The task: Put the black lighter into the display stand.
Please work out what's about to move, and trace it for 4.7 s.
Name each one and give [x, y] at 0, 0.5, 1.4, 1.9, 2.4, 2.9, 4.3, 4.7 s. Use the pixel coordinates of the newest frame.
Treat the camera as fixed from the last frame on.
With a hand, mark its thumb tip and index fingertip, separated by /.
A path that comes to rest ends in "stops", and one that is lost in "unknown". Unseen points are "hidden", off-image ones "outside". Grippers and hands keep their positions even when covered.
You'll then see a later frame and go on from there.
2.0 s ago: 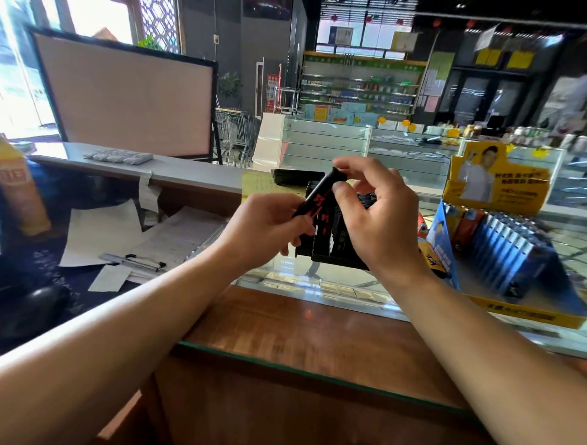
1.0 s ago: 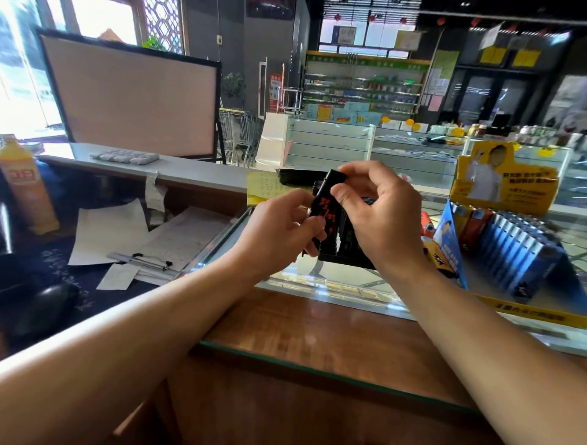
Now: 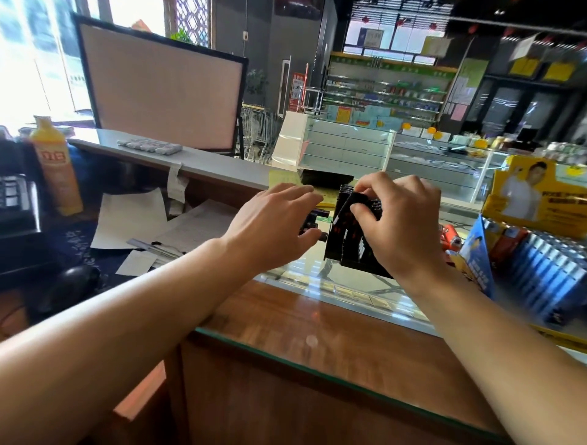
black lighter with red lettering: hidden hidden hidden [304, 270] [296, 264] [309, 282] [328, 229] [346, 201]
black lighter with red lettering: hidden hidden hidden hidden [299, 251] hidden [300, 208] [310, 201]
black lighter with red lettering: hidden hidden hidden hidden hidden hidden [280, 289] [291, 271]
left hand: [322, 225]/[322, 190] [305, 226]/[307, 190] [317, 232]/[316, 212] [301, 259]/[314, 245] [313, 279]/[311, 223] [315, 325]/[329, 261] [298, 222]/[303, 220] [309, 208]/[315, 210]
right hand: [354, 201]/[361, 186] [352, 218]/[351, 194] [348, 217]/[354, 185] [344, 227]/[347, 196] [336, 252]/[334, 210] [340, 261]/[339, 222] [361, 209]/[344, 229] [367, 184]/[377, 168]

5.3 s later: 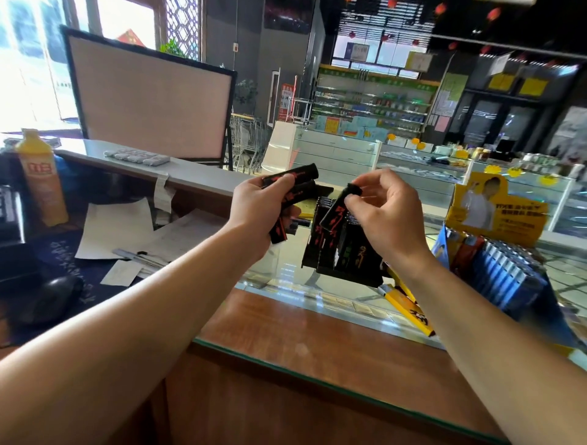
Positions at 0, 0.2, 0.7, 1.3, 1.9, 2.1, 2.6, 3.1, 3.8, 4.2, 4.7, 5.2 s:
black lighter with red lettering: [338, 211] [335, 224] [338, 207] [333, 219] [340, 227] hidden hidden hidden hidden hidden hidden hidden
black lighter with red lettering: [292, 176] [291, 184] [289, 187] [290, 192] [299, 194] [317, 200] [334, 198] [350, 196] [325, 226] hidden hidden hidden
black lighter with red lettering: [295, 194] [296, 201] [295, 205] [295, 210] [299, 216] [312, 224] [309, 225] [292, 212] [283, 202] [291, 203] [306, 205] [331, 200]
black lighter with red lettering: [276, 229] [275, 238] [271, 241] [270, 244] [273, 248] [279, 251] [277, 251] [269, 245] hidden hidden [279, 243] [281, 215]
left hand: [291, 177]/[290, 183] [289, 186]/[289, 192] [288, 188]/[287, 194] [290, 192]/[293, 198] [298, 196]/[301, 200] [313, 204]/[316, 206] [312, 203]/[310, 206] [289, 205]/[293, 207] [284, 213]/[289, 198] [289, 214]/[294, 198] [310, 212]/[314, 202] [313, 210]/[312, 193]
right hand: [348, 193]/[352, 183] [341, 206]/[339, 194] [344, 205]/[347, 197] [341, 210]/[339, 199] [337, 225]/[337, 208] [338, 210]/[341, 179] [353, 198]/[353, 187] [370, 190]/[367, 185] [325, 219]/[330, 208] [321, 231]/[324, 206] [326, 212]/[328, 181] [356, 197]/[356, 180]

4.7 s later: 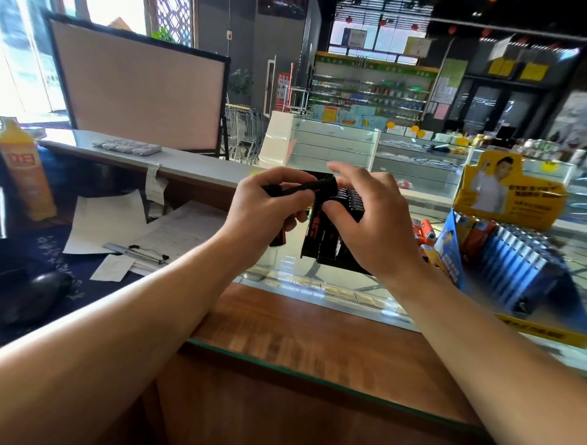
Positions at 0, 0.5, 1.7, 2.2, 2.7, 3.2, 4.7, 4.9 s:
black lighter with red lettering: [305, 189] [332, 183] [343, 215] hidden hidden hidden hidden hidden
black lighter with red lettering: [276, 231] [277, 201] [273, 209] [299, 199] [303, 202] [297, 210] [314, 213] [315, 217]
left hand: [309, 197]/[313, 185] [312, 196]/[311, 177] [294, 184]/[298, 182] [306, 191]/[309, 187] [313, 203]/[319, 198] [302, 185]/[322, 209] [314, 207]/[321, 187] [318, 207]/[323, 186]
right hand: [327, 197]/[328, 163] [359, 179]/[359, 161] [339, 204]/[342, 198] [341, 207]/[338, 196] [341, 206]/[338, 195] [341, 203]/[334, 188] [344, 213]/[343, 190] [343, 213]/[344, 191]

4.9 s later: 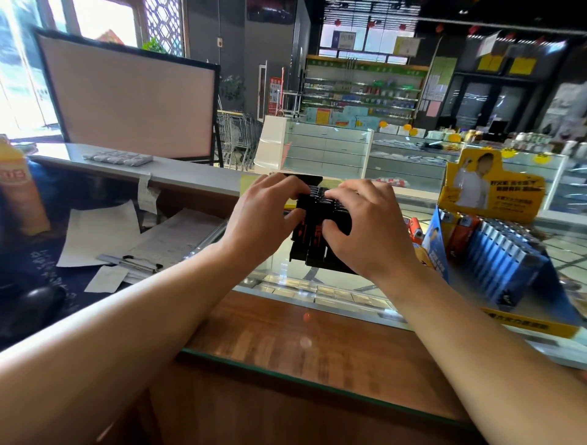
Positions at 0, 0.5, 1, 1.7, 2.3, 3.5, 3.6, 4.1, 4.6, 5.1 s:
black lighter with red lettering: hidden hidden [274, 217] [263, 233] [251, 251] [261, 309] [261, 277] [301, 225] [322, 201] [314, 221]
black lighter with red lettering: hidden hidden hidden hidden hidden [244, 312] [243, 277] [264, 238] [260, 191] [268, 201]
black lighter with red lettering: hidden hidden hidden hidden hidden [229, 327] [226, 290] [249, 242] [251, 200] [251, 200]
left hand: [304, 210]/[308, 189] [300, 209]/[308, 193] [272, 216]/[279, 190] [289, 221]/[287, 204] [255, 264]/[259, 234] [253, 328]/[267, 308] [258, 299]/[265, 287] [286, 252]/[292, 251] [279, 201]/[286, 200] [277, 221]/[271, 209]
right hand: [328, 215]/[328, 193] [327, 217]/[328, 192] [305, 222]/[313, 189] [298, 225]/[308, 190] [296, 225]/[302, 188] [303, 295]/[301, 260] [298, 284]/[288, 257] [313, 199]/[320, 185] [333, 182]/[344, 170] [306, 213]/[311, 199]

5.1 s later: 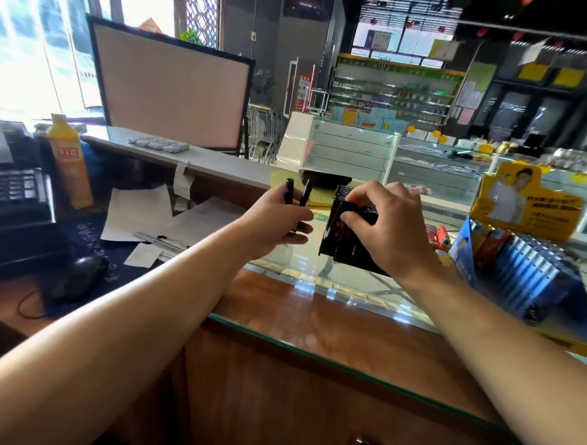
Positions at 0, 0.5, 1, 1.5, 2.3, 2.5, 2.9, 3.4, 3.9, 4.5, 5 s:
black lighter with red lettering: [305, 197] [308, 194] [318, 201] [331, 212] [367, 209] [357, 224] [353, 233] hidden hidden hidden hidden
black lighter with red lettering: [289, 195] [282, 189] [286, 191] [295, 197] [297, 194] [298, 188] [312, 199] [333, 208] [344, 214] [340, 215] [353, 226]
left hand: [312, 216]/[307, 204] [310, 201]/[311, 196] [317, 213]/[318, 204] [325, 225]/[323, 216] [328, 201]/[322, 210] [315, 179]/[316, 208] [312, 219]/[319, 207] [325, 229]/[332, 212] [335, 222]/[343, 212] [333, 230]/[341, 211] [321, 223]/[323, 200]
right hand: [341, 212]/[347, 198] [344, 218]/[344, 198] [347, 221]/[348, 199] [350, 208]/[349, 180] [376, 190]/[385, 182] [360, 207]/[369, 199] [359, 216]/[361, 209] [353, 209]/[354, 184] [353, 198]/[351, 182] [348, 200]/[353, 184] [357, 210]/[358, 192]

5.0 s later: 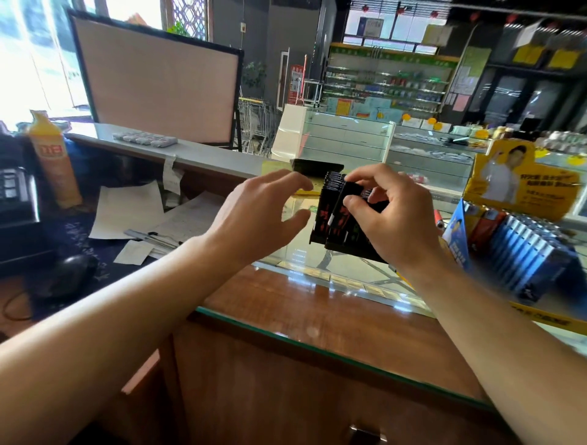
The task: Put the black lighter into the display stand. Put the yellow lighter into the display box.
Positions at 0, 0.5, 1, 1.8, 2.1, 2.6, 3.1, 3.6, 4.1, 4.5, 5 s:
black lighter display stand: [353, 220] [353, 220] [363, 218] [363, 217] [358, 216] [317, 207] [302, 204] [298, 200] stops
yellow lighter: [420, 287] [420, 287] [420, 287] [420, 287] [420, 287] [420, 287] [420, 287] [420, 287] [420, 287] [416, 301] [430, 279]
left hand: [309, 209]/[311, 185] [318, 232]/[321, 181] [337, 228]/[342, 173] [363, 236]/[376, 184] [358, 234]/[369, 188] [313, 223]/[322, 180] [299, 222]/[312, 176] [366, 257]/[366, 210] [452, 301]/[462, 253] [461, 322]/[448, 302] [454, 298]/[457, 264]
right hand: [345, 194]/[346, 175] [340, 210]/[344, 191] [393, 243]/[405, 199] [368, 242]/[401, 179] [364, 239]/[396, 179] [318, 233]/[347, 175] [306, 227]/[336, 168] [426, 267]/[436, 211] [558, 357]/[537, 289] [546, 351]/[537, 289] [517, 323]/[515, 269]

